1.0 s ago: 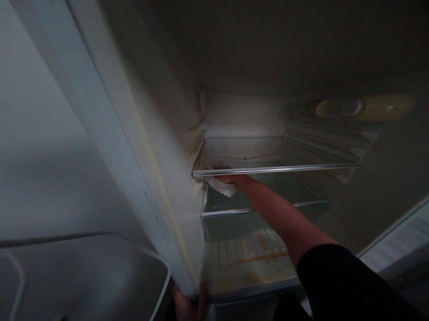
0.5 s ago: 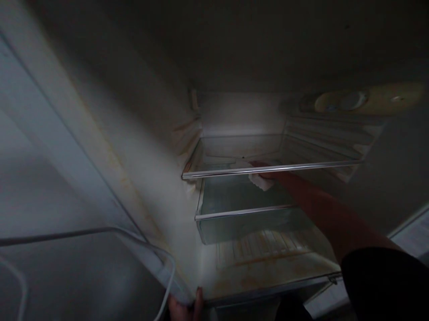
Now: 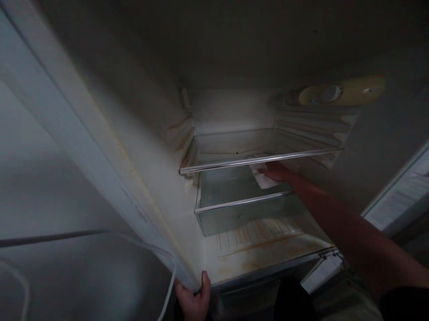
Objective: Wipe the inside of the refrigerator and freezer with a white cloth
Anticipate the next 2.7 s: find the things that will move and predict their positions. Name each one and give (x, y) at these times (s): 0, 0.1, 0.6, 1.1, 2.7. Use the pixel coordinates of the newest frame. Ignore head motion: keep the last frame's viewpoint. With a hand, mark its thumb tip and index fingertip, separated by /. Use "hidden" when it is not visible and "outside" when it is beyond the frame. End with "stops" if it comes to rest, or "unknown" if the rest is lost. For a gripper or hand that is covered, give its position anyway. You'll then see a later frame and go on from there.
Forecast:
white cloth: (263, 177) (252, 183) (225, 186) (274, 174) (277, 181)
right hand: (258, 170)/(263, 166) (244, 174)/(249, 166) (218, 182)/(212, 176) (273, 173)/(269, 168) (270, 175)/(272, 166)

